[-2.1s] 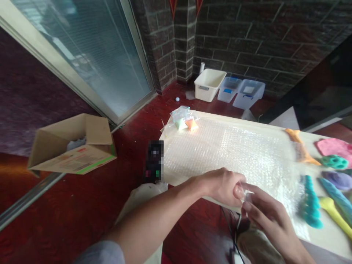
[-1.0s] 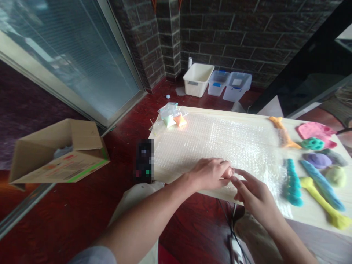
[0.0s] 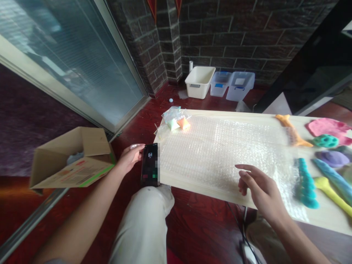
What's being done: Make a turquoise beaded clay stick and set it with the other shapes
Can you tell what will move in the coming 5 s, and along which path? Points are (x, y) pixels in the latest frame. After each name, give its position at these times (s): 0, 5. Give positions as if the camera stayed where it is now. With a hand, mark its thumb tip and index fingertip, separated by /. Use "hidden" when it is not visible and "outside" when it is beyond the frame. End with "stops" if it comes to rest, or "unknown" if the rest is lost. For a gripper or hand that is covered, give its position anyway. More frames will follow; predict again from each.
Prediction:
left hand: (146, 148)/(144, 146) (239, 179)/(229, 177)
right hand: (240, 170)/(235, 168) (245, 176)/(233, 160)

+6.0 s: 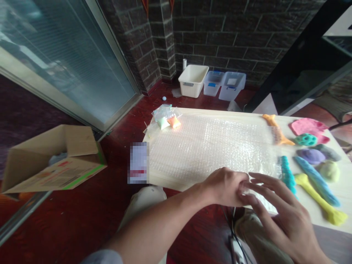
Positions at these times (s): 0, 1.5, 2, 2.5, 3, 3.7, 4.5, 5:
small clear bag of salmon-pink clay: (244, 186) (224, 179) (225, 176) (228, 177) (222, 183) (223, 178) (219, 181) (226, 175)
left hand: (254, 200)/(245, 191) (235, 194)/(227, 188) (233, 184)/(226, 181) (238, 187)/(227, 189) (240, 205)/(231, 200) (243, 199)/(233, 194) (232, 205)/(223, 197) (222, 179)/(225, 176)
right hand: (252, 200)/(244, 188) (230, 192)/(222, 179) (234, 179)/(229, 173) (231, 170)/(230, 176) (230, 182)/(222, 179) (232, 182)/(222, 178) (225, 186)/(213, 179) (239, 169)/(224, 167)

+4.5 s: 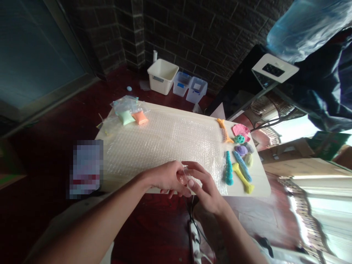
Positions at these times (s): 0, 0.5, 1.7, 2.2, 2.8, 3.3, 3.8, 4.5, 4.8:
small clear bag of salmon-pink clay: (183, 177) (189, 171) (185, 169) (185, 177) (187, 171) (194, 168) (187, 175) stops
left hand: (192, 197)/(186, 191) (185, 174)/(188, 171) (190, 173)/(186, 172) (193, 190)/(184, 189) (193, 177)/(191, 172) (194, 173)/(198, 165) (195, 187)/(182, 182) (193, 183)/(187, 182) (194, 182)/(190, 179)
right hand: (188, 181)/(178, 176) (199, 164)/(187, 164) (190, 173)/(183, 166) (192, 182)/(184, 175) (196, 169)/(187, 167) (197, 167)/(196, 170) (190, 182)/(183, 173) (192, 181)/(186, 175) (191, 180)/(189, 173)

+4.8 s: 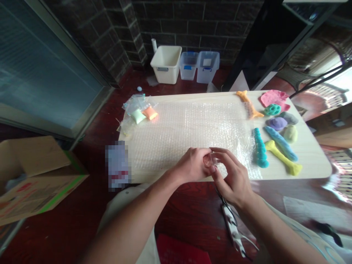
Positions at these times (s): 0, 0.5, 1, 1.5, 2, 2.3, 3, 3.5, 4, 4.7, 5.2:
small clear bag of salmon-pink clay: (209, 161) (206, 164) (211, 159) (210, 158) (210, 164) (205, 153) (207, 151) (200, 151) (202, 151) (199, 152) (196, 154)
left hand: (215, 169)/(210, 166) (212, 172)/(204, 171) (218, 166)/(215, 162) (226, 164)/(224, 159) (220, 154)/(222, 160) (205, 137)/(206, 148) (206, 140)/(201, 152) (199, 137)/(195, 148) (200, 136)/(194, 149) (203, 139)/(198, 149) (203, 139)/(196, 149)
right hand: (211, 167)/(207, 159) (207, 176)/(202, 170) (214, 158)/(209, 158) (213, 151)/(214, 157) (220, 152)/(215, 156) (214, 152)/(212, 154) (216, 148)/(212, 145) (204, 159)/(200, 147) (205, 163)/(199, 145) (204, 167)/(200, 149) (202, 174)/(196, 153)

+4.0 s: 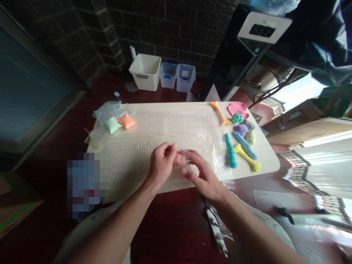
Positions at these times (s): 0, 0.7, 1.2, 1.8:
left hand: (177, 144)/(172, 157) (180, 147)/(176, 157) (180, 147)/(174, 157) (192, 168)/(190, 160)
right hand: (182, 171)/(177, 153) (182, 175)/(178, 157) (180, 182)/(174, 161) (190, 156)/(188, 159)

